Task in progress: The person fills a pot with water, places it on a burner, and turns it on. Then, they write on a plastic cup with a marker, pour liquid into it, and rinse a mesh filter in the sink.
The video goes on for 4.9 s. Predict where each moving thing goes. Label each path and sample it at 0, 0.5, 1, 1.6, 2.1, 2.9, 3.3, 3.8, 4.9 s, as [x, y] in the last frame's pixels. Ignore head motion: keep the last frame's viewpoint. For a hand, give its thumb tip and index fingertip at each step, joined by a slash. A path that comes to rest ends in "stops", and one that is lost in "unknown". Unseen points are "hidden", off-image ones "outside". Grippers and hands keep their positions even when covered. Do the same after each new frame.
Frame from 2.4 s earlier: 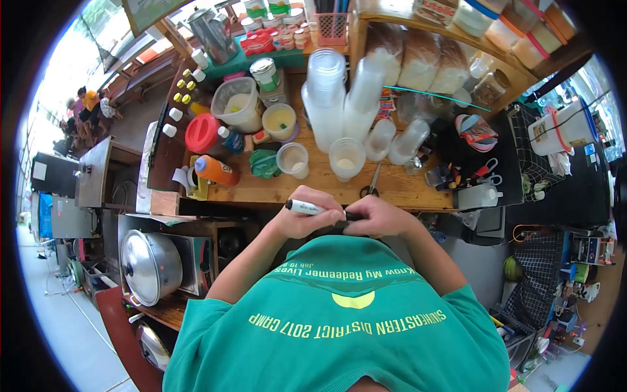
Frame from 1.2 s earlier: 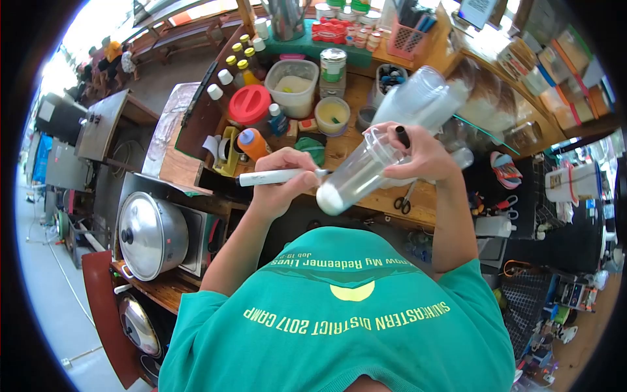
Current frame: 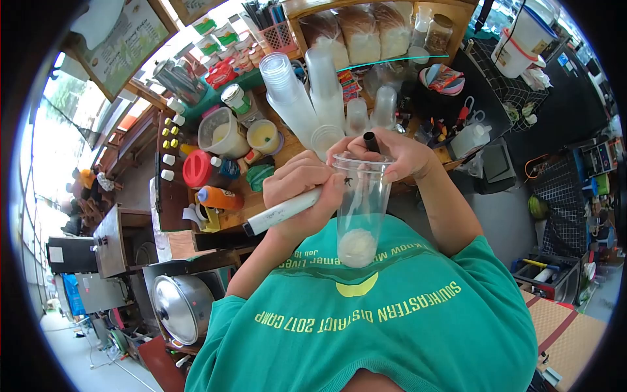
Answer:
white marker: [284, 212] [294, 216] [296, 219] [283, 220] [284, 223] [294, 220] [302, 219] [258, 195] [223, 249]
black marker cap: [371, 142] [373, 143] [369, 143] [371, 142] [372, 144] [374, 144] [378, 143] [377, 124] [296, 161]
clear plastic cup with white powder: [361, 211] [361, 210] [357, 210] [357, 209] [357, 212] [359, 210] [362, 209] [349, 186] [291, 161]
left hand: [339, 176]/[330, 181] [347, 178]/[339, 182] [348, 178]/[337, 185] [335, 185]/[325, 192] [341, 190]/[330, 195] [348, 189]/[340, 193] [358, 190]/[347, 193] [319, 172]/[310, 172] [234, 227]/[237, 232]
right hand: [388, 184]/[382, 161] [381, 182]/[384, 163] [380, 184]/[377, 164] [388, 184]/[381, 162] [386, 187]/[382, 165] [388, 184]/[383, 164] [392, 181]/[385, 165] [376, 162]/[381, 147] [292, 175]/[299, 159]

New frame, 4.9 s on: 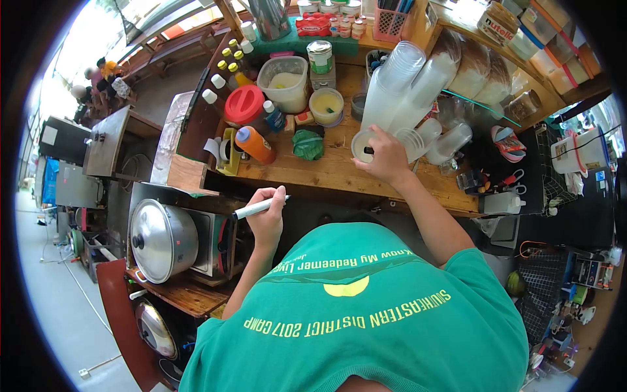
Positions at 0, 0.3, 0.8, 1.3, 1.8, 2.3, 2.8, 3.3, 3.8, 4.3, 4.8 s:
white marker: [258, 207] [254, 210] [254, 214] [259, 199] [316, 175] [359, 198] [379, 200] [386, 206] [394, 212] [377, 207] [377, 209]
black marker cap: [368, 150] [349, 157] [340, 151] [362, 128] [431, 140] [450, 167] [456, 168] stops
clear plastic cup with white powder: [364, 148] [346, 154] [338, 151] [346, 148] stops
clear plastic cup with white powder: hidden hidden hidden [353, 130] [399, 201] [419, 216] [427, 216] stops
left hand: [281, 189]/[281, 194] [277, 192]/[277, 197] [274, 196]/[274, 202] [284, 180]/[283, 187] [387, 161]/[377, 160] [418, 176]/[407, 180] [435, 186]/[425, 186] [438, 184]/[431, 186] [443, 189]/[436, 192] [427, 183]/[420, 186] [429, 190]/[421, 192]
right hand: [359, 161]/[371, 149] [342, 168]/[353, 155] [329, 164]/[343, 150] [348, 142]/[364, 131] [428, 184]/[432, 158] [447, 207]/[447, 184] [452, 205]/[450, 187] [453, 203]/[451, 186] [453, 204]/[450, 189] [457, 208]/[452, 192] [457, 210]/[451, 193]

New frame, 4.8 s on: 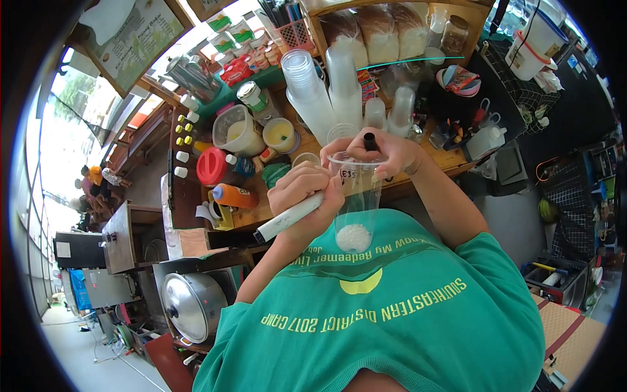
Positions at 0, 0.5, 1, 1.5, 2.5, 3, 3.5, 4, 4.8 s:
white marker: [290, 217] [297, 224] [297, 233] [297, 233] [214, 236] [225, 249] [237, 197] [332, 173] [486, 124]
black marker cap: [370, 142] [370, 146] [371, 152] [367, 153] [321, 128] [298, 164] [296, 180] [366, 180] hidden
clear plastic cup with white powder: [356, 201] [356, 204] [357, 209] [355, 211] [307, 150] [301, 162] [305, 167] stops
left hand: [336, 177]/[328, 183] [341, 183]/[333, 189] [344, 191]/[334, 198] [344, 193]/[334, 198] [230, 206]/[233, 213] [236, 227]/[239, 233] [246, 178]/[267, 193] [359, 165]/[353, 170] [423, 202]/[412, 177]
right hand: [378, 181]/[380, 165] [379, 186]/[381, 168] [379, 190]/[383, 166] [376, 194]/[381, 168] [299, 154]/[305, 139] [293, 180]/[302, 164] [283, 190]/[298, 183] [349, 188]/[351, 183] [488, 126]/[493, 129]

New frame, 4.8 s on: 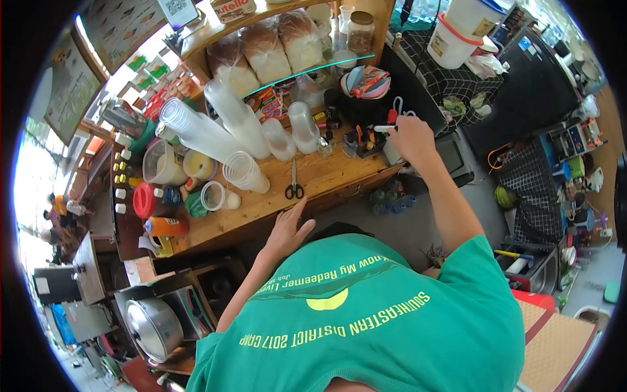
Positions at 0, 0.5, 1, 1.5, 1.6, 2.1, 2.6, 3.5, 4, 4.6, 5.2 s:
clear plastic cup with white powder: [220, 198] [220, 198] [220, 198] [201, 197] [190, 194] [268, 194] hidden hidden hidden hidden hidden
clear plastic cup with white powder: [216, 197] [216, 197] [216, 197] [195, 198] [182, 198] [264, 192] hidden hidden hidden hidden hidden
short stack of clear plastic cups: [246, 173] [246, 173] [246, 173] [244, 172] [239, 172] [252, 198] [369, 246] [467, 244] [492, 221] [536, 194] [558, 203]
black-handled scissors: [294, 184] [294, 184] [294, 184] [294, 184] [294, 184] [294, 184] [295, 183] [364, 122] hidden hidden hidden
left hand: [313, 224]/[304, 198] [293, 262]/[285, 252] [233, 226]/[218, 216] [197, 207]/[176, 183] [181, 205]/[157, 180] [227, 195]/[212, 164] [296, 205]/[302, 199] [368, 130]/[369, 114] [386, 134]/[388, 125] [382, 136]/[374, 121] [488, 171]/[488, 164]
right hand: [390, 130]/[398, 132] [373, 129]/[378, 125] [367, 125]/[378, 118] [252, 191]/[258, 166] [239, 193]/[242, 166] [250, 210]/[257, 184] [345, 253]/[366, 242] [443, 249]/[457, 239] [470, 223]/[480, 221] [524, 199]/[529, 195] [548, 203]/[551, 205]

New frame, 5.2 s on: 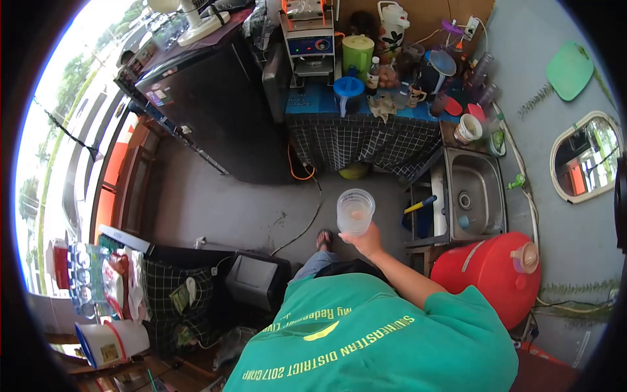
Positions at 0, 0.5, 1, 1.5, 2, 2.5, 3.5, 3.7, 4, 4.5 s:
short stack of clear plastic cups: [355, 213] [316, 95] [307, 85] [311, 78] stops
clear bottle of dark liquid: [372, 76] [372, 76] [372, 76] [372, 76] [372, 73] [389, 84] hidden hidden hidden hidden
left hand: [255, 317]/[249, 311] [327, 128]/[326, 108] [322, 97]/[312, 97] [328, 91]/[315, 90] [330, 122]/[316, 119] [392, 89]/[400, 75] [477, 250]/[506, 243] [474, 281]/[499, 282] [471, 294]/[490, 297] [464, 274]/[479, 274]
right hand: [342, 236]/[354, 215] [315, 118]/[327, 94] [380, 130]/[385, 131] [401, 79]/[403, 78] [374, 62]/[377, 60] [408, 55]/[409, 51] unknown

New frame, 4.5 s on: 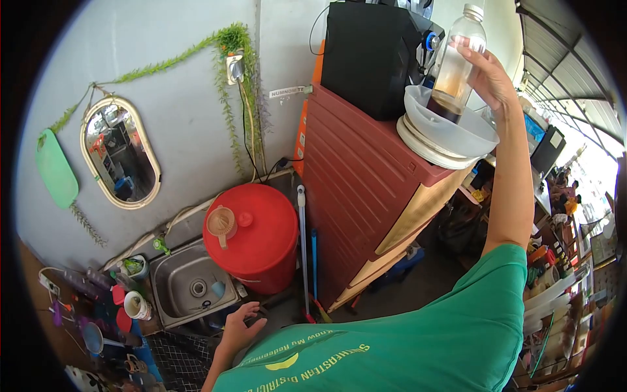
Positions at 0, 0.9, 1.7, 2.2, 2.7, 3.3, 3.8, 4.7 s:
round mesh strainer: [92, 337] [92, 337] [92, 337] [92, 337] [92, 337] [93, 338] [80, 301] [102, 323]
left hand: [265, 323]/[257, 304] [241, 335]/[233, 323] outside [119, 385]/[121, 389] [121, 386]/[123, 391] [106, 368]/[108, 371] [102, 368]/[104, 371] unknown
right hand: [464, 47]/[454, 40] [252, 268]/[252, 262] [174, 369]/[171, 363] [172, 363]/[173, 356] [109, 326]/[111, 325] [92, 326]/[98, 328] [79, 292]/[80, 293] [100, 320]/[99, 312]

